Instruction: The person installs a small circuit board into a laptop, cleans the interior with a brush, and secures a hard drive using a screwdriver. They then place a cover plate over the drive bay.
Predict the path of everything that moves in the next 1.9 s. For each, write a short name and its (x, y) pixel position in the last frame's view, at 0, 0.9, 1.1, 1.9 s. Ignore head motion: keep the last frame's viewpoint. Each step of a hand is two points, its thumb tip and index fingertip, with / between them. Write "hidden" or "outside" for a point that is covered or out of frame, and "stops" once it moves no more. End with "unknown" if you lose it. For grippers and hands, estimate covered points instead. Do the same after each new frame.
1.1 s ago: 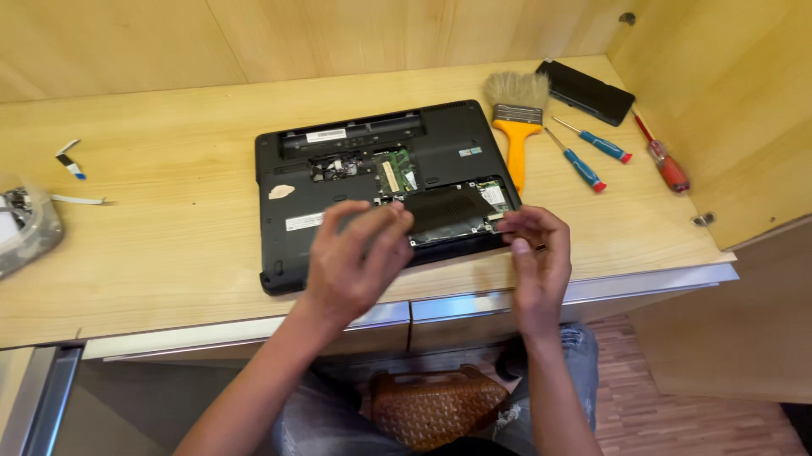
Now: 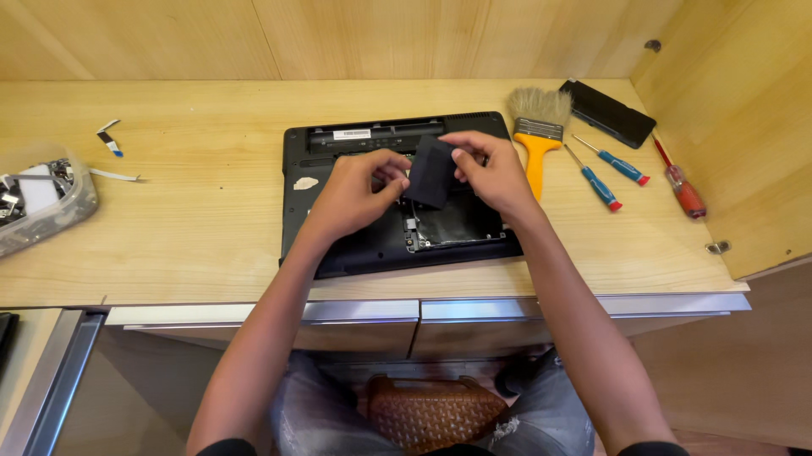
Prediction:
left hand: (401, 184)/(410, 169) (393, 163)/(397, 138) (386, 155)/(398, 133) (394, 167)/(393, 149)
right hand: (456, 152)/(443, 135) (432, 136)/(424, 133) (433, 133)/(425, 130) (437, 148)/(428, 141)

